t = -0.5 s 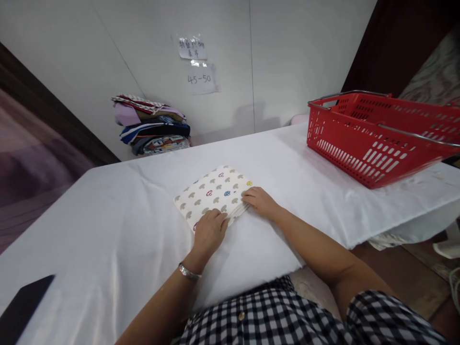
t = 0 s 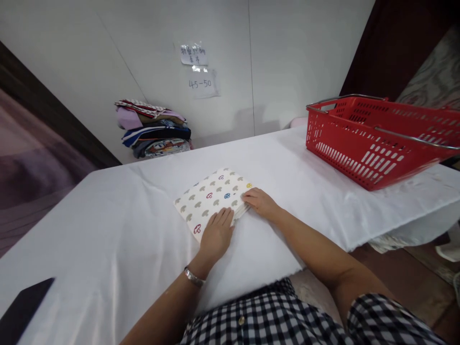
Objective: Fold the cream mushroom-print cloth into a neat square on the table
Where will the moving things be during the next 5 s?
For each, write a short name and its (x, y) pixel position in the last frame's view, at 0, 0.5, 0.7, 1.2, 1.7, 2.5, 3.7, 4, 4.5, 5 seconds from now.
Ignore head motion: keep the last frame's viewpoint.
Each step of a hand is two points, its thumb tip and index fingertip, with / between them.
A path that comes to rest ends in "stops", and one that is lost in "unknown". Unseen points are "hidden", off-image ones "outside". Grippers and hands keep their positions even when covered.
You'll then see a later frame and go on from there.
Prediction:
cream mushroom-print cloth: (214, 199) (214, 199) (215, 199) (214, 200) (212, 200) (216, 207) (220, 204) (229, 202) stops
left hand: (231, 226)/(234, 212) (232, 226)/(234, 212) (233, 226)/(233, 210) (231, 228)/(232, 212) (226, 224)/(225, 209) (203, 205)/(197, 197) (187, 199)/(186, 196) (200, 214)/(194, 210) (211, 212)/(208, 200) (207, 212)/(202, 203)
right hand: (247, 201)/(241, 202) (247, 200)/(243, 202) (246, 201)/(243, 202) (237, 214)/(230, 210) (228, 190)/(224, 182) (219, 183)/(220, 172) (244, 188)/(246, 179) (244, 175)/(244, 164) (218, 228)/(217, 210) (240, 232)/(226, 222)

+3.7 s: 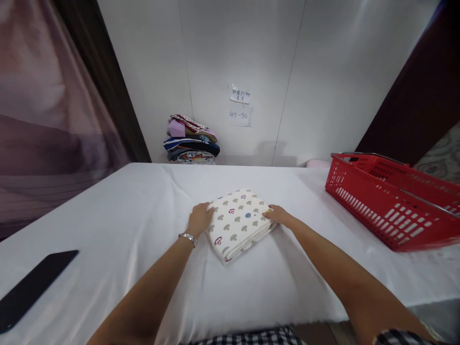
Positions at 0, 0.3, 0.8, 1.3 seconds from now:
cream mushroom-print cloth: (239, 221) (248, 221) stops
left hand: (213, 207)/(210, 204) (222, 225)/(215, 220) (231, 226)/(230, 214) (228, 225)/(223, 216)
right hand: (264, 212)/(266, 204) (266, 199)/(267, 189) (238, 244)/(238, 226) (257, 256)/(245, 240)

